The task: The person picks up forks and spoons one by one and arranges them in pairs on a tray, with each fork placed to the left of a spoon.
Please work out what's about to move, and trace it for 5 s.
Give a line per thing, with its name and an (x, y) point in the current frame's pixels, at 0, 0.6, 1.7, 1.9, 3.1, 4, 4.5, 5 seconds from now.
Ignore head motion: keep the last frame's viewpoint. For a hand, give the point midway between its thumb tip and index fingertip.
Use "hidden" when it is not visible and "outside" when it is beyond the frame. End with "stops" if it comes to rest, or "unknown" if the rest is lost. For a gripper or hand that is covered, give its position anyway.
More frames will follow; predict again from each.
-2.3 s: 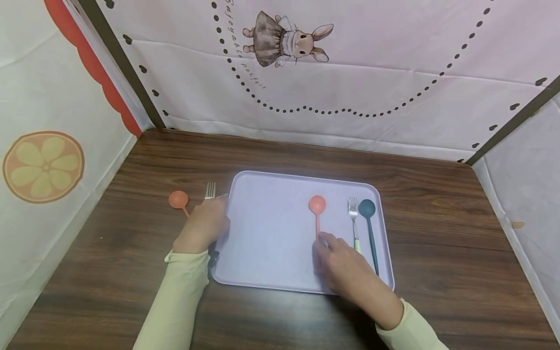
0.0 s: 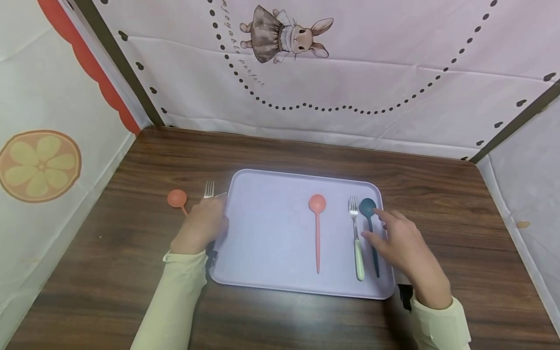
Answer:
left hand: (214, 210) (215, 209) (217, 199) (216, 197) (208, 189) (196, 207) (185, 217) (183, 226)
right hand: (358, 222) (368, 221) (369, 224) (368, 224) (367, 227) (373, 228) stops

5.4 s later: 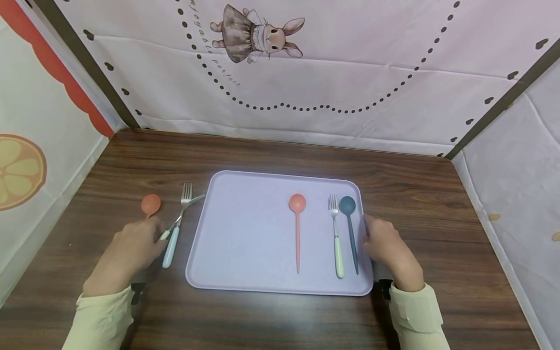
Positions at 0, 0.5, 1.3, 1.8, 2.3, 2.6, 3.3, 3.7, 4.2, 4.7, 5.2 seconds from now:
fork with light green handle: (177, 221) (174, 220) (178, 224) (181, 224) (186, 225) (191, 224) (199, 224) (206, 224) (214, 225) (222, 224) (228, 225)
left hand: (154, 235) (152, 235) (160, 232) (165, 234) (170, 233) (175, 232) (183, 232) (190, 232) (198, 233) (207, 232) (211, 233)

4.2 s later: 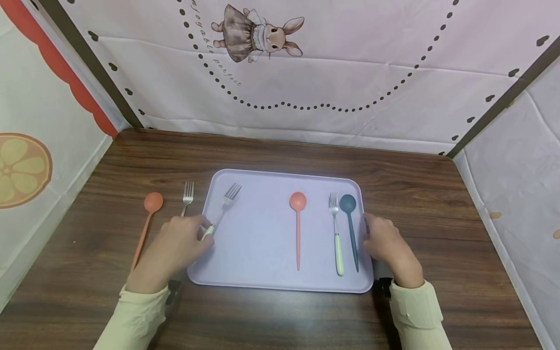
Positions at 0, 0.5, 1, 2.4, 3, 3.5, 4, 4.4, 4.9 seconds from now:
fork with light green handle: (215, 223) (224, 221) (229, 223) (241, 226) (245, 228) (250, 229) (257, 230) (261, 233) (262, 234)
left hand: (199, 230) (208, 229) (212, 230) (225, 235) (230, 236) (234, 237) (240, 240) (244, 241) (247, 239)

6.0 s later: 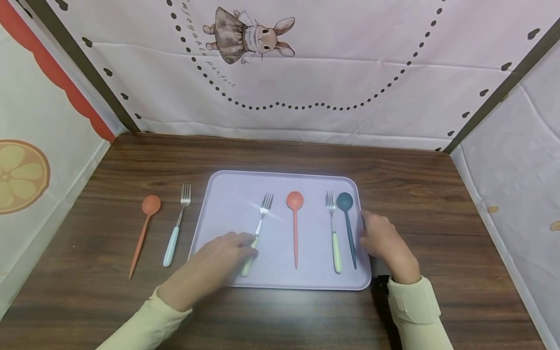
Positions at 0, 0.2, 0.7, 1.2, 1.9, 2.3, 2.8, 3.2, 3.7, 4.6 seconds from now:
fork with light green handle: (257, 232) (258, 233) (264, 233) (273, 232) stops
left hand: (239, 254) (241, 254) (252, 253) (258, 253) (263, 253) (263, 253) (259, 248) (254, 246) (247, 243) (231, 238)

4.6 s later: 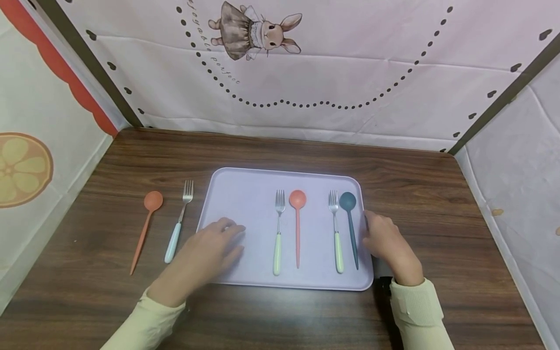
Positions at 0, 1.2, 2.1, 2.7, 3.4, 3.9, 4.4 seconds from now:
left hand: (233, 236) (203, 225) (187, 223) (178, 224) (169, 231) (171, 230) (175, 231)

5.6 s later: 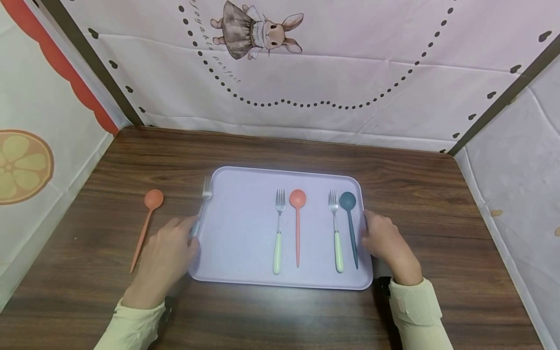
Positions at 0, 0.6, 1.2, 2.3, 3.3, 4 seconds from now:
fork with light blue handle: (199, 219) (205, 220) (210, 222) (216, 226) stops
left hand: (185, 227) (191, 229) (196, 230) (203, 236) (199, 229) (190, 226)

